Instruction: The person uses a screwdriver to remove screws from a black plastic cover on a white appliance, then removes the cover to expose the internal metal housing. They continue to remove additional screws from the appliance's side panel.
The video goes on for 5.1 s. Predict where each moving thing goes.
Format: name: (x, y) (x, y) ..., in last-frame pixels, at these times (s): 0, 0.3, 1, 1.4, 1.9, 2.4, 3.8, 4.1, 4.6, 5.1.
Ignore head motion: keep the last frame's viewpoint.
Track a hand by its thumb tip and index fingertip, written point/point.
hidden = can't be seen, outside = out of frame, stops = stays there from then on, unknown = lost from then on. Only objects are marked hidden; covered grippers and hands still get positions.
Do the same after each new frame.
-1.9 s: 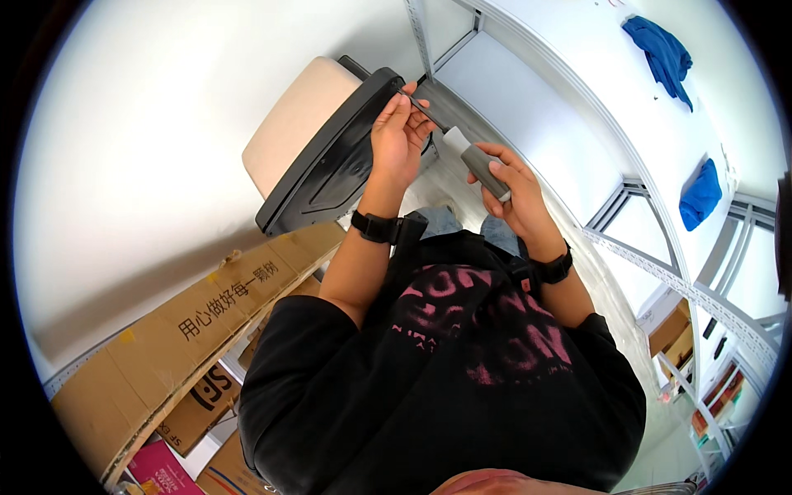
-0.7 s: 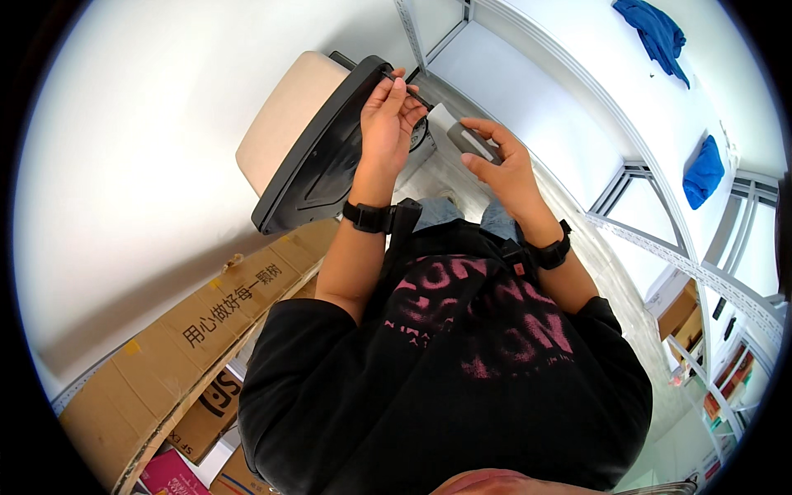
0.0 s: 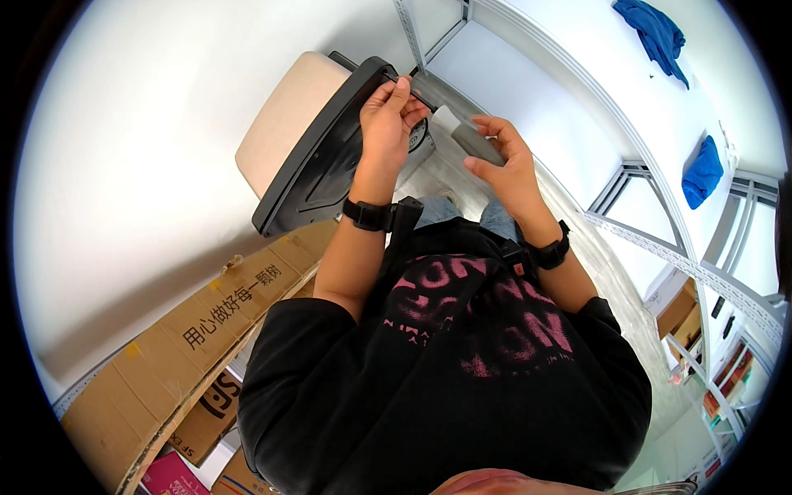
gray-handled screwdriver: (457, 129) (453, 133) (453, 135) (458, 138) (537, 157) (657, 192) (563, 170) (402, 233) (336, 249) (316, 249)
small metal screw: hidden hidden hidden (387, 78) (503, 53) (697, 127) (687, 114) hidden hidden hidden
left hand: (399, 81)/(409, 78) (396, 80)/(409, 78) (397, 80)/(411, 73) (393, 80)/(410, 73) (473, 68)/(487, 72) (657, 108)/(655, 114) (499, 103)/(510, 104) (322, 193)/(339, 186) (272, 202)/(287, 187) (261, 199)/(279, 185)
right hand: (475, 150)/(475, 119) (473, 153)/(464, 125) (467, 159)/(462, 130) (469, 166)/(467, 132) (547, 183)/(544, 155) (661, 212)/(660, 194) (584, 191)/(564, 162) (428, 252)/(408, 223) (348, 275)/(338, 246) (326, 274)/(318, 246)

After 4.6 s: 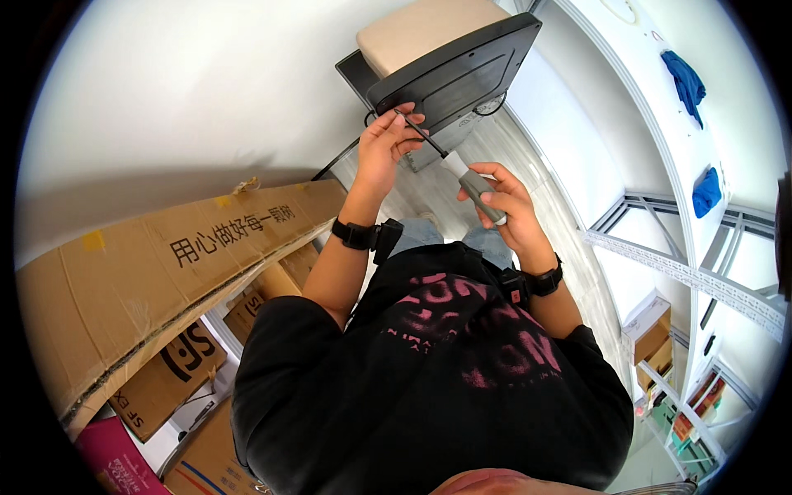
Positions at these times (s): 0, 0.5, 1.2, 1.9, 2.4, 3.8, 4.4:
gray-handled screwdriver: (463, 173) (443, 169) (435, 164) stops
left hand: (397, 114)/(411, 107) (386, 107)/(406, 102) (387, 106)/(400, 99) stops
right hand: (485, 195)/(469, 169) (463, 190)/(450, 164) (447, 198)/(442, 160) (441, 190)/(440, 157) (435, 193)/(437, 159) (434, 195)/(434, 162) (433, 200)/(439, 162)

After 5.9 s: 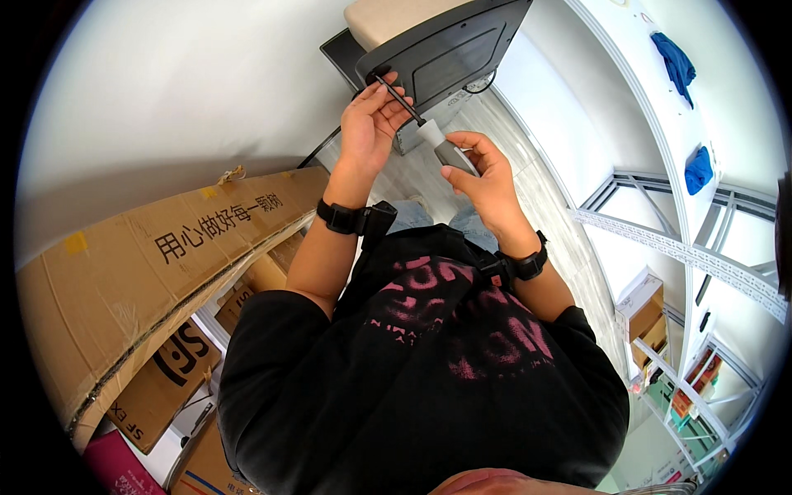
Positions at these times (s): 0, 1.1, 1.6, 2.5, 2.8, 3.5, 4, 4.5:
gray-handled screwdriver: (439, 142) (547, 179) (651, 188) (670, 140) (674, 143) (586, 109) (546, 106) (537, 101)
small metal screw: (377, 78) (520, 91) (669, 126) (667, 77) (670, 77) (670, 77) (670, 77) hidden
left hand: (378, 87)/(395, 76) (493, 92)/(506, 93) (653, 115)/(653, 120) (657, 77)/(657, 77) (657, 74)/(659, 72) (544, 64)/(546, 64) (509, 61)/(510, 60) (504, 57)/(505, 55)
right hand: (445, 170)/(449, 137) (556, 197)/(553, 176) (651, 200)/(650, 187) (672, 146)/(670, 143) (676, 151)/(674, 144) (606, 126)/(591, 109) (567, 114)/(556, 111) (559, 109)/(547, 107)

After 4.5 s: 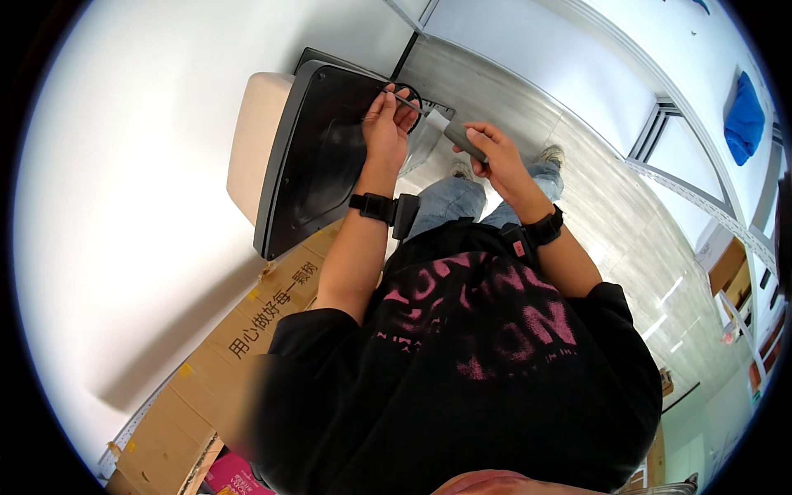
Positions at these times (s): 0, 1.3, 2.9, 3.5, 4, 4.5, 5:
left hand: (388, 95)/(393, 86) (391, 89)/(393, 86) (392, 83)/(394, 86) stops
right hand: (473, 131)/(462, 130) (466, 134)/(455, 123) (466, 139)/(462, 117) (460, 136)/(461, 112) (456, 134)/(459, 108) stops

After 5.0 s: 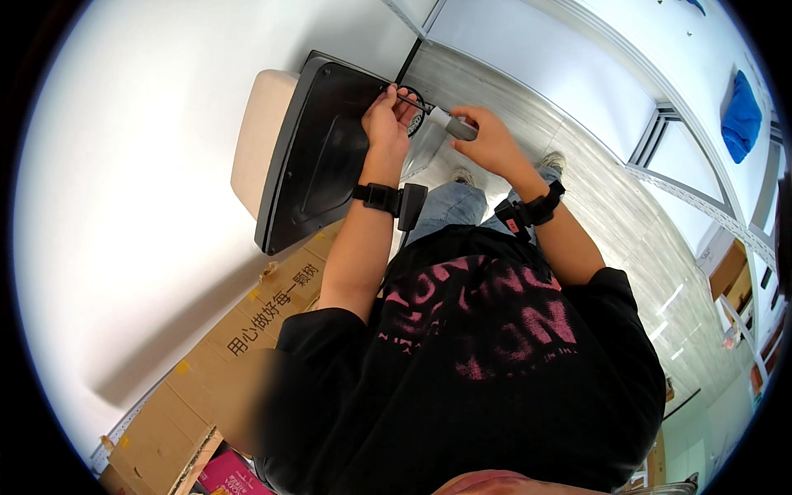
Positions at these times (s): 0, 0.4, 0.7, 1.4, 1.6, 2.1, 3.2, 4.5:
gray-handled screwdriver: (449, 121) (450, 123) (451, 125) (539, 126) (620, 132) (684, 147) (495, 173) (374, 243)
small metal screw: hidden hidden (384, 87) (491, 50) (625, 43) (710, 55) (684, 64) hidden
left hand: (392, 87)/(396, 86) (393, 90)/(397, 85) (389, 92)/(396, 86) (469, 52)/(479, 49) (578, 32)/(583, 36) (672, 40)/(670, 39) (418, 146)/(426, 136) (326, 215)/(333, 205)
right hand: (455, 138)/(455, 111) (455, 142)/(454, 117) (457, 146)/(457, 119) (539, 151)/(543, 124) (612, 154)/(620, 130) (680, 162)/(685, 147) (510, 187)/(496, 164) (375, 256)/(377, 242)

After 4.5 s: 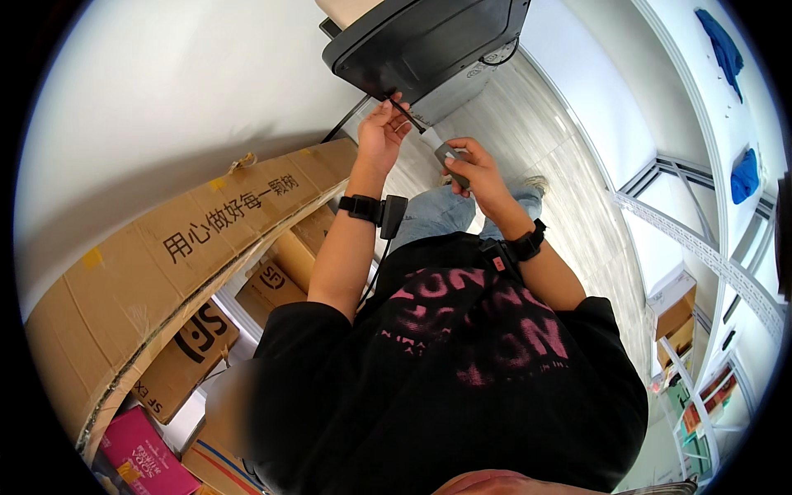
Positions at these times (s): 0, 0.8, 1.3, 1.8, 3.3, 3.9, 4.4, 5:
gray-handled screwdriver: (439, 148) (435, 145) (433, 146) (431, 149) (431, 154) (475, 166) (631, 165) (691, 142)
small metal screw: hidden hidden hidden hidden (381, 92) (416, 103) (615, 84) (691, 53)
left hand: (386, 101)/(396, 95) (387, 98)/(398, 94) (386, 96)/(397, 94) (387, 98)/(398, 94) (381, 100)/(396, 93) (407, 102)/(422, 97) (612, 75)/(617, 81) (691, 53)/(690, 52)
right hand: (449, 158)/(447, 147) (442, 163)/(447, 139) (434, 169)/(437, 143) (439, 162)/(436, 149) (439, 171)/(434, 150) (485, 180)/(477, 159) (635, 177)/(630, 160) (695, 153)/(690, 139)

